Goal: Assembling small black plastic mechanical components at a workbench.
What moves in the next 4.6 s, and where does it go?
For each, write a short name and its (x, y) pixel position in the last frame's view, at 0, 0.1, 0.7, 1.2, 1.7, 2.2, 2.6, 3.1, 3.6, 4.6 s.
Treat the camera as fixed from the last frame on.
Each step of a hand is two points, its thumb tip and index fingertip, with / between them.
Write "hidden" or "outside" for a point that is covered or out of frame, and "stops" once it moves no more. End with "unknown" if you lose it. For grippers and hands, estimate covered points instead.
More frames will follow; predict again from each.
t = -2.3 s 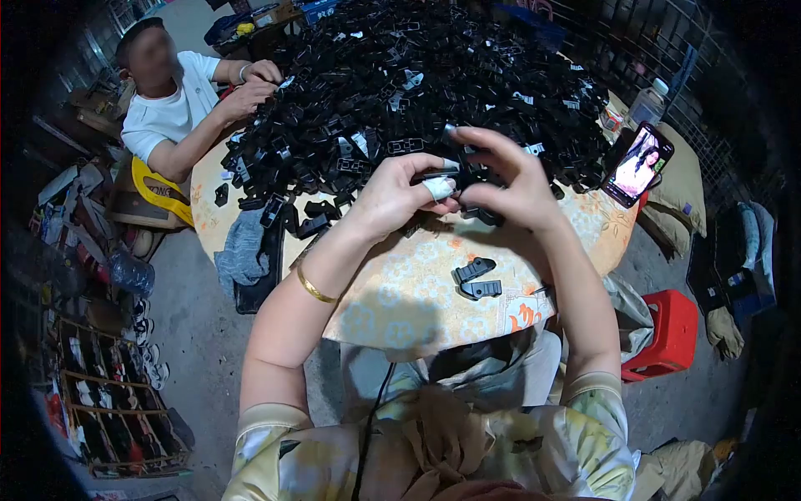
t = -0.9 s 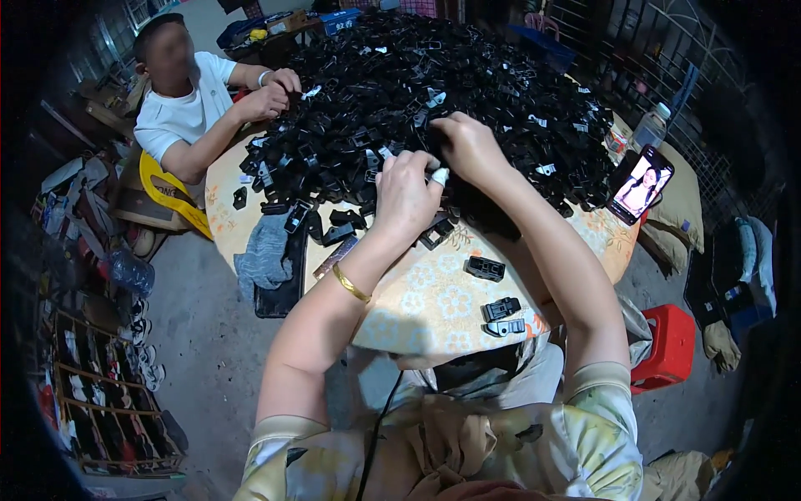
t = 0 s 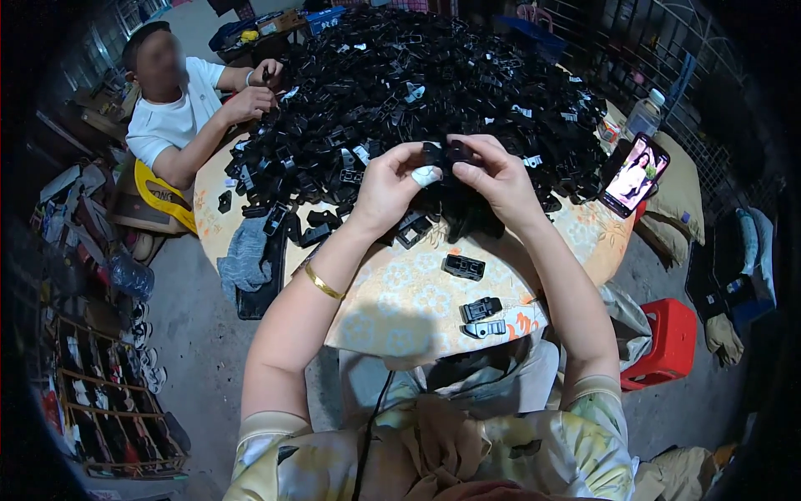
black plastic buckle: (463, 267) (463, 267) (463, 267) (463, 267) (463, 267) (463, 267) (463, 267) (481, 270) (483, 279) (483, 279)
black plastic buckle: (432, 155) (442, 160) (437, 170) (438, 299) stops
black plastic buckle: hidden hidden hidden hidden hidden (441, 172) (432, 179) (460, 251) (471, 263) (471, 263)
black plastic buckle: hidden hidden hidden hidden hidden hidden hidden hidden (471, 213) (443, 203)
left hand: (437, 173)/(435, 152) (441, 178)/(441, 154) (440, 169)/(438, 149) (444, 267)/(449, 239) (426, 239)/(431, 230) (439, 183)/(439, 162) (443, 178)/(442, 160) (468, 263)/(471, 247) (458, 210)/(475, 198) (436, 197)/(453, 190)
right hand: (456, 170)/(452, 139) (451, 180)/(445, 144) (446, 182)/(450, 133) (464, 245)/(454, 227) (456, 203)/(453, 185) (455, 186)/(455, 166) (443, 195)/(440, 169) (489, 148)/(482, 125) (497, 133)/(497, 126) (456, 204)/(444, 183)

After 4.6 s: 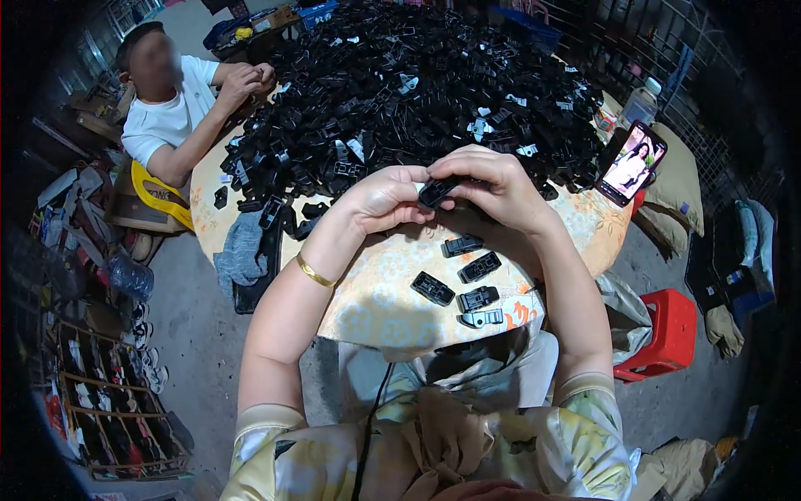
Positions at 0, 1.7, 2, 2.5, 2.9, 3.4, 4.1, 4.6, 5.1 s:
black plastic buckle: (438, 190) (464, 229) stops
black plastic buckle: hidden (431, 153) (427, 157) (435, 158) (431, 155) (426, 163) (453, 281) stops
black plastic buckle: hidden hidden hidden hidden hidden hidden hidden (449, 176) (444, 139)
left hand: (431, 185)/(448, 179) (413, 141)/(426, 130) (420, 158)/(427, 138) (429, 160)/(435, 136) (423, 159)/(424, 134) (439, 164)/(443, 150) (464, 190)/(471, 172) (464, 188)/(454, 178) (451, 157)/(446, 144)
right hand: (451, 191)/(439, 171) (466, 132)/(470, 105) (454, 162)/(452, 145) (450, 156)/(459, 153) (441, 168)/(446, 145) (487, 135)/(491, 119) (495, 163)/(494, 148) (471, 134)/(470, 112) (465, 147)/(462, 130)

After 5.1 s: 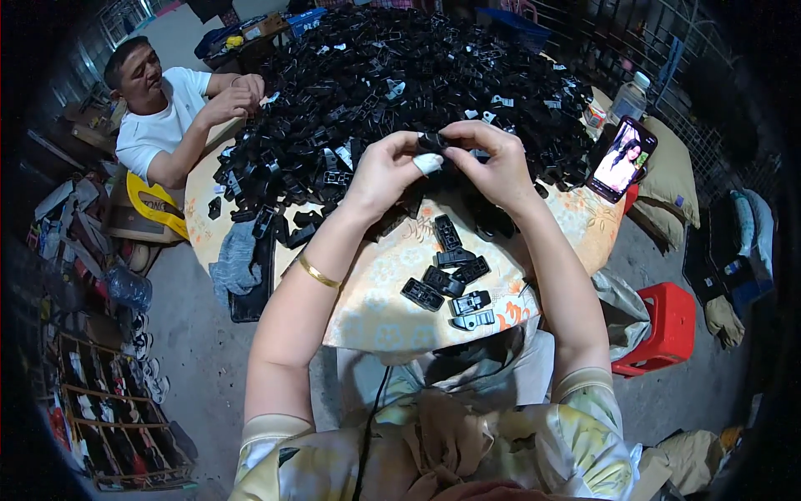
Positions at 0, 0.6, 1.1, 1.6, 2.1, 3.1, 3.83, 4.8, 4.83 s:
black plastic buckle: (431, 144) (438, 146) (431, 151) (452, 219) (437, 254) stops
black plastic buckle: hidden hidden hidden hidden hidden (419, 157) (420, 152) (403, 162) (412, 163)
left hand: (438, 162)/(433, 149) (437, 157)/(437, 137) (442, 154)/(437, 137) (460, 233)/(464, 213) (437, 222)/(440, 211) (410, 155)/(419, 141) (416, 164)/(426, 148) (419, 162)/(421, 147) (428, 169)/(430, 152)
right hand: (452, 151)/(448, 134) (452, 159)/(451, 131) (442, 167)/(443, 140) (489, 224)/(499, 196) (451, 211)/(445, 194) (445, 162)/(441, 140) (437, 159)/(435, 142) (434, 163)/(432, 146) (448, 146)/(446, 132)

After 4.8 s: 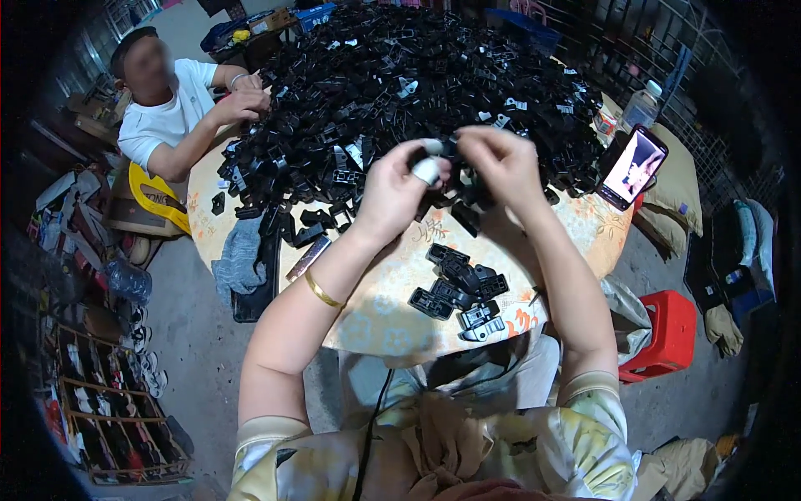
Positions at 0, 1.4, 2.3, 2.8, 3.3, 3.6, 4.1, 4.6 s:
black plastic buckle: (425, 164) (449, 264) stops
black plastic buckle: hidden (427, 146) (461, 237) stops
left hand: (441, 170)/(442, 153) (431, 153)/(431, 133) (476, 240)/(476, 226) (446, 202)/(447, 196) (442, 169)/(441, 146) (441, 167)/(442, 144) (444, 172)/(447, 145) (458, 192)/(448, 148)
right hand: (461, 148)/(459, 133) (452, 157)/(454, 140) (477, 104)/(474, 86) (477, 111)/(472, 111) (464, 159)/(455, 153) (463, 161)/(459, 146) (455, 169)/(457, 145) (446, 179)/(452, 159)

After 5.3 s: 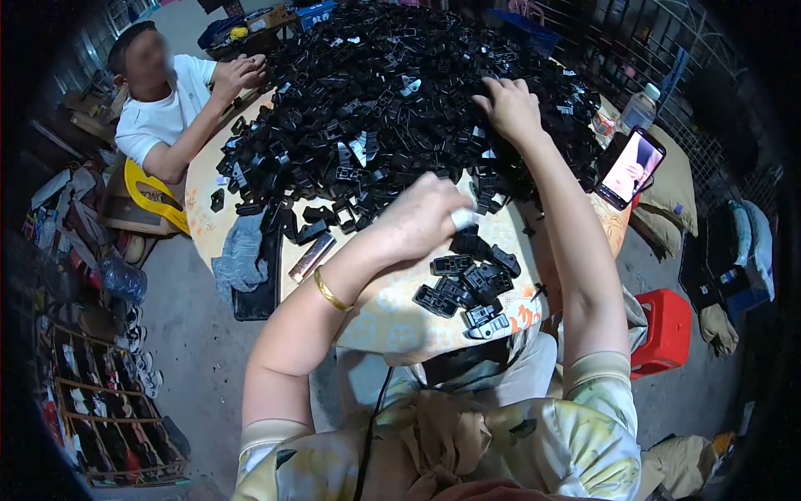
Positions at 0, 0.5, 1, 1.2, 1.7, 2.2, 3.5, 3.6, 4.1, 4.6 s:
black plastic buckle: hidden hidden (464, 186) (459, 189) (455, 177) (448, 167) (461, 238) stops
black plastic buckle: hidden hidden hidden hidden hidden hidden (445, 179) (434, 166) (429, 162) (430, 169)
left hand: (464, 213)/(463, 204) (425, 196)/(427, 180) (442, 193)/(440, 185) (441, 183)/(433, 172) (447, 172)/(442, 149) (451, 179)/(446, 158) (438, 184)/(443, 166) (425, 169)/(430, 155) (420, 163)/(422, 143) (420, 166)/(427, 152)
right hand: (479, 96)/(485, 81) (465, 90)/(460, 69) (470, 168)/(463, 167) (470, 176)/(463, 173) (466, 169)/(466, 165) (476, 153)/(477, 162) (466, 133)/(460, 120) (466, 132)/(461, 120) (452, 172)/(443, 161) (454, 174)/(445, 166)

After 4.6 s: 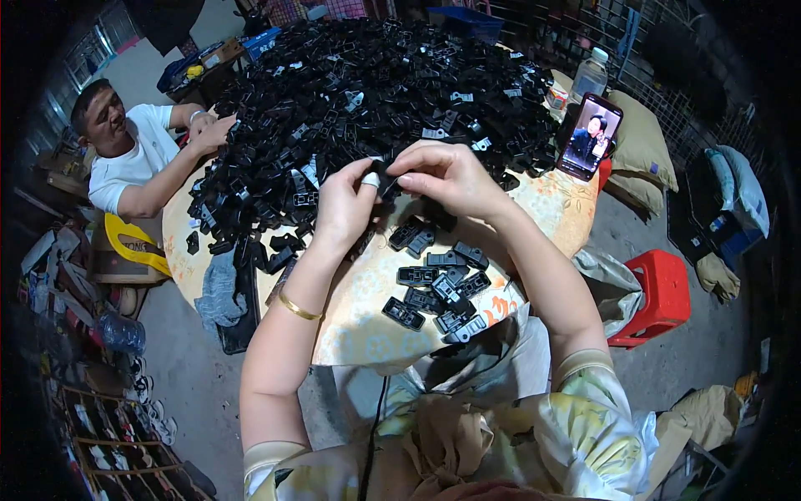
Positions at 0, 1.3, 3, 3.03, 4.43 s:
black plastic buckle: (382, 179) (391, 176) (409, 232) stops
black plastic buckle: hidden hidden (420, 157) (416, 155) (378, 180)
left hand: (372, 178)/(377, 163) (394, 182)/(399, 170) (375, 126)/(370, 109) (375, 126)/(371, 110) (374, 190)/(372, 169)
right hand: (403, 180)/(392, 174) (400, 178)/(396, 169) (429, 165)/(423, 147) (429, 159)/(421, 141) (400, 190)/(388, 162)

